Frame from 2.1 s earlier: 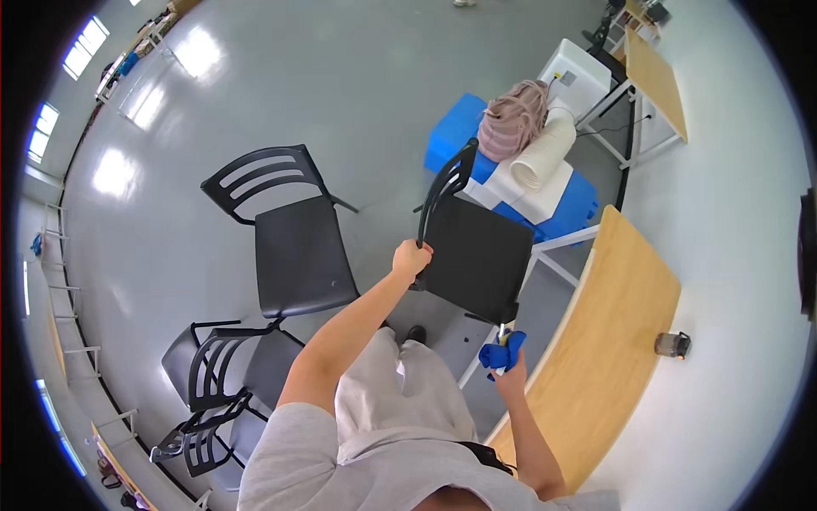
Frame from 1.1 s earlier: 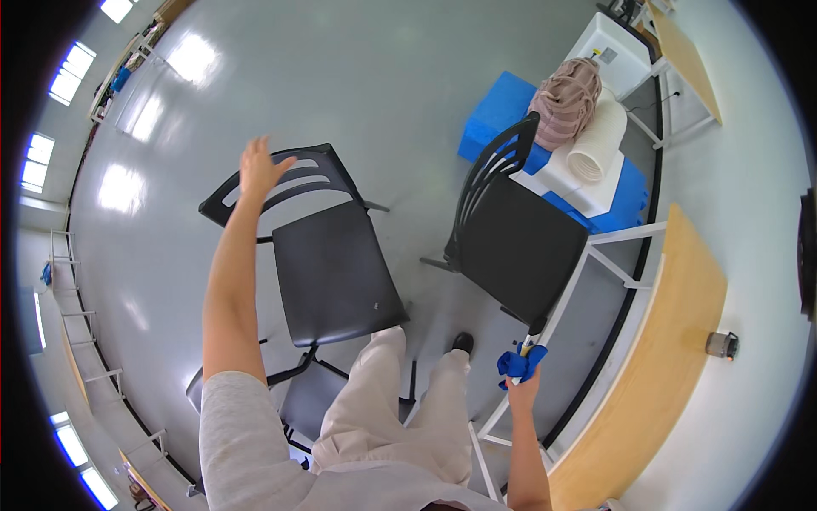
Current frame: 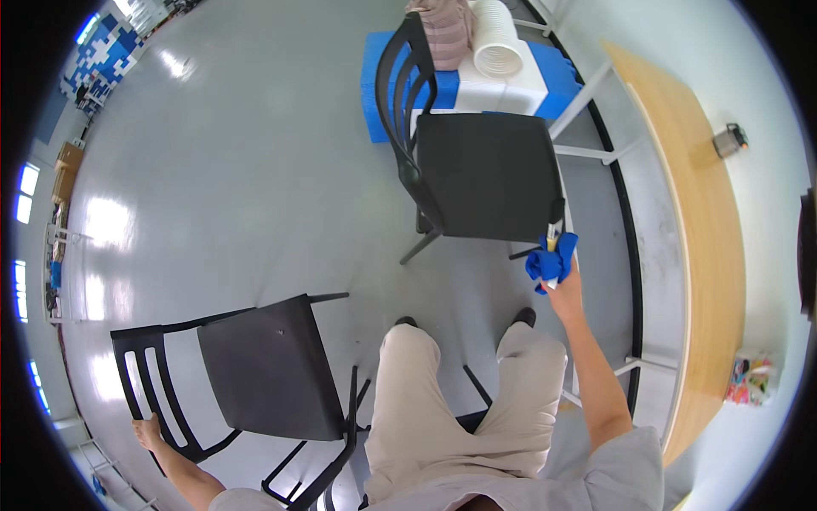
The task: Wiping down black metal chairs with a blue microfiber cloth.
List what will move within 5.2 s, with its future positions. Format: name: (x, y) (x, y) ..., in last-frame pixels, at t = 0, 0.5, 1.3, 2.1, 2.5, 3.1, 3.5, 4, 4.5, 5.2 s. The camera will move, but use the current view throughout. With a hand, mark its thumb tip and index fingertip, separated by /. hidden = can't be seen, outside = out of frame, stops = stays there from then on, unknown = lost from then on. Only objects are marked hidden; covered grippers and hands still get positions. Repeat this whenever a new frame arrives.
black slatted chair: (466, 166) (466, 166) (467, 170) (457, 207) (455, 220) (457, 225) (459, 221) (472, 189) (459, 220) (463, 202)
blue microfiber cloth: (550, 262) (595, 307) (714, 302) (660, 272) (404, 294) (438, 305) (433, 298) (402, 297) (351, 151) (386, 207)
yellow-handled brush: (553, 238) (601, 277) (720, 284) (706, 318) stops
left hand: (153, 415)/(135, 422) (176, 311)/(157, 295) (421, 160)/(389, 144) (415, 240)/(387, 214) (381, 244)/(349, 199) (403, 254)/(362, 200) (385, 241)/(378, 205) (425, 286)/(394, 243) (442, 272)/(414, 241) (424, 281)/(402, 251)
right hand: (538, 273)/(555, 245) (583, 323)/(607, 295) (707, 312)/(720, 300) (658, 287)/(676, 267) (413, 296)/(418, 255) (443, 318)/(449, 293) (450, 306)/(443, 278) (415, 281)/(395, 266) (368, 139)/(354, 126) (400, 213)/(386, 196)

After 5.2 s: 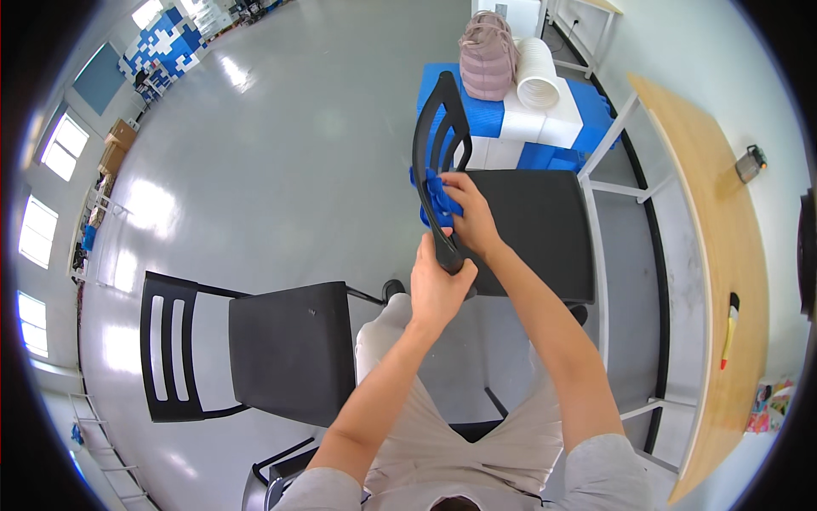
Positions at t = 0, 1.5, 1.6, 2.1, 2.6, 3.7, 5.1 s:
black slatted chair: (504, 211) (490, 253) (489, 253) (498, 242) (505, 246) (502, 228) (494, 245)
blue microfiber cloth: (437, 199) (454, 312) (461, 324) (464, 264) (579, 271) (473, 270) (553, 298)
left hand: (463, 263)/(446, 234) (424, 296)/(400, 247) (422, 298)/(397, 250) (407, 280)/(397, 233) (404, 286)/(401, 238) (407, 294)/(395, 247) (420, 294)/(393, 263)
right hand: (448, 207)/(437, 189) (466, 321)/(455, 302) (480, 328)/(466, 314) (476, 278)/(473, 257) (574, 283)/(580, 264) (460, 287)/(469, 254) (538, 312)/(555, 287)

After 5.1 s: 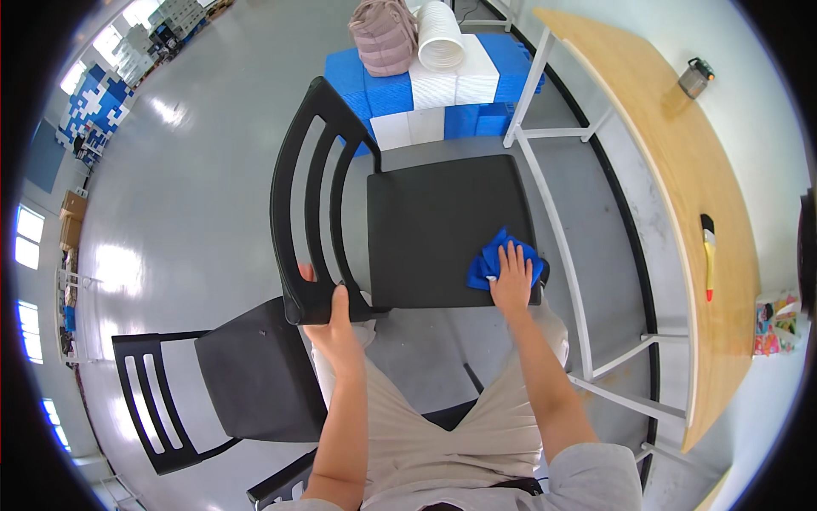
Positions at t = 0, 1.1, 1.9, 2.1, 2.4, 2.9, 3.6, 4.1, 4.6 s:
black slatted chair: (402, 224) (384, 281) (391, 279) (394, 279) (396, 280) (396, 281) (398, 282) (398, 284) (392, 287)
blue microfiber cloth: (503, 259) (404, 227) (513, 230) (541, 274) (474, 279) (489, 307) (490, 293) (492, 315) (486, 321)
left hand: (335, 294)/(302, 269) (327, 392)/(298, 359) (324, 389)/(294, 357) (320, 384)/(293, 352) (316, 380)/(291, 350) (316, 380)/(287, 345) (315, 376)/(290, 346) stops
right hand: (491, 278)/(503, 248) (405, 239)/(405, 209) (513, 243)/(521, 218) (542, 282)/(547, 268) (490, 293)/(490, 268) (482, 317)/(494, 289) (483, 304)/(496, 278) (481, 329)/(497, 300) (475, 336)/(486, 307)

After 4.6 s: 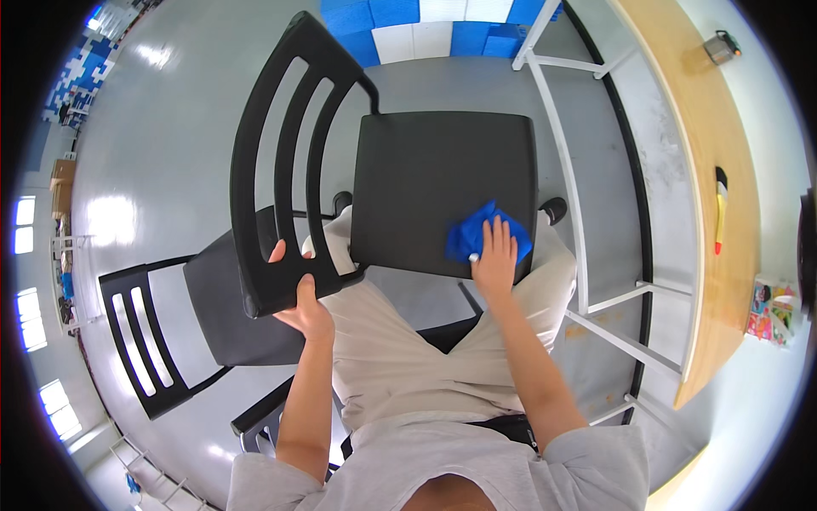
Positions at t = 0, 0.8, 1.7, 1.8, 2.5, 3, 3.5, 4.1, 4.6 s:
black slatted chair: (389, 185) (382, 191) (342, 201) (336, 203) (361, 189) (361, 179) (373, 174) stops
blue microfiber cloth: (486, 236) (467, 260) (282, 295) (260, 294) (327, 195) (327, 189) (324, 208) (322, 147) (315, 78)
left hand: (306, 278)/(281, 246) (310, 276)/(281, 247) (191, 311)/(205, 222) (189, 311)/(207, 223) (269, 281)/(225, 212) (276, 295)/(230, 219) (271, 299)/(233, 221) (275, 301)/(239, 223) (275, 295)/(243, 221)
right hand: (474, 251)/(488, 221) (472, 277)/(455, 251) (293, 325)/(266, 283) (285, 318)/(250, 277) (343, 210)/(308, 194) (344, 199)/(312, 184) (343, 229)/(321, 185) (337, 166)/(326, 128) (324, 100)/(315, 56)

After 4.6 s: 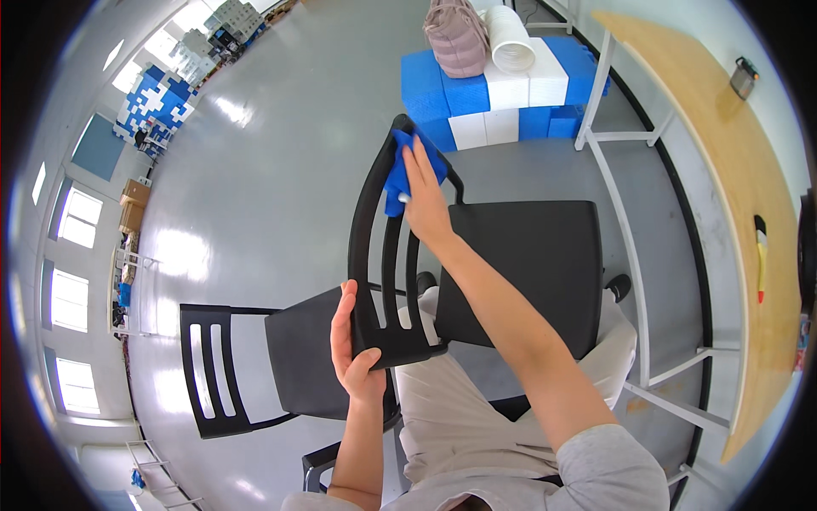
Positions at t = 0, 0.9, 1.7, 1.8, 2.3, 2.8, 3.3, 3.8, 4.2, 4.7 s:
black slatted chair: (472, 262) (475, 267) (464, 278) (468, 277) (470, 264) (458, 258) (457, 252) (456, 252) (454, 258) (451, 267)
blue microfiber cloth: (412, 170) (421, 184) (407, 196) (404, 149) (389, 275) (455, 183) (460, 185) (468, 218) (459, 223) (466, 322)
right hand: (420, 190)/(413, 150) (422, 195)/(404, 170) (435, 216)/(410, 183) (429, 181)/(407, 144) (429, 275)/(395, 255) (462, 184)/(458, 162) (462, 181)/(459, 167) (466, 220)/(466, 208) (470, 224)/(459, 212) (473, 335)/(453, 325)

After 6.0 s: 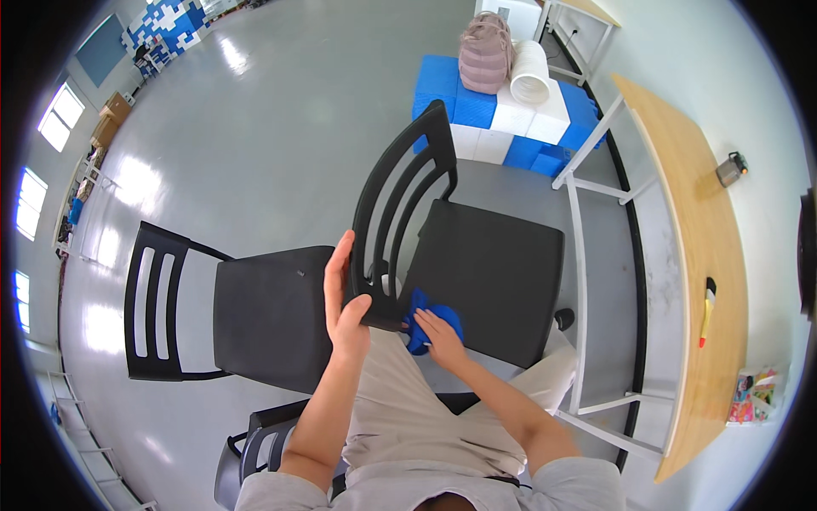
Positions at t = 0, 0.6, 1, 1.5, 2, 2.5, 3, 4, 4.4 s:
black slatted chair: (449, 255) (504, 265) (509, 254) (536, 260) (554, 271) (520, 306) (493, 318) (488, 324) (485, 325)
blue microfiber cloth: (431, 323) (468, 341) (544, 317) (621, 317) (627, 403) (563, 448) (563, 422) (555, 367) (534, 387)
left hand: (365, 304)/(349, 239) (418, 272)/(442, 208) (468, 303)/(519, 231) (491, 278)/(474, 264) (492, 279)/(477, 274) (462, 308)/(449, 299) (447, 318)/(436, 308) (438, 324)/(426, 317) (436, 325)/(424, 317)
right hand: (431, 342)/(416, 317) (479, 339)/(478, 305) (528, 338)/(569, 291) (600, 309)/(627, 291) (612, 399)/(631, 396) (556, 444)/(564, 441) (545, 431)/(558, 413) (552, 377)/(569, 358) (530, 401)/(540, 382)

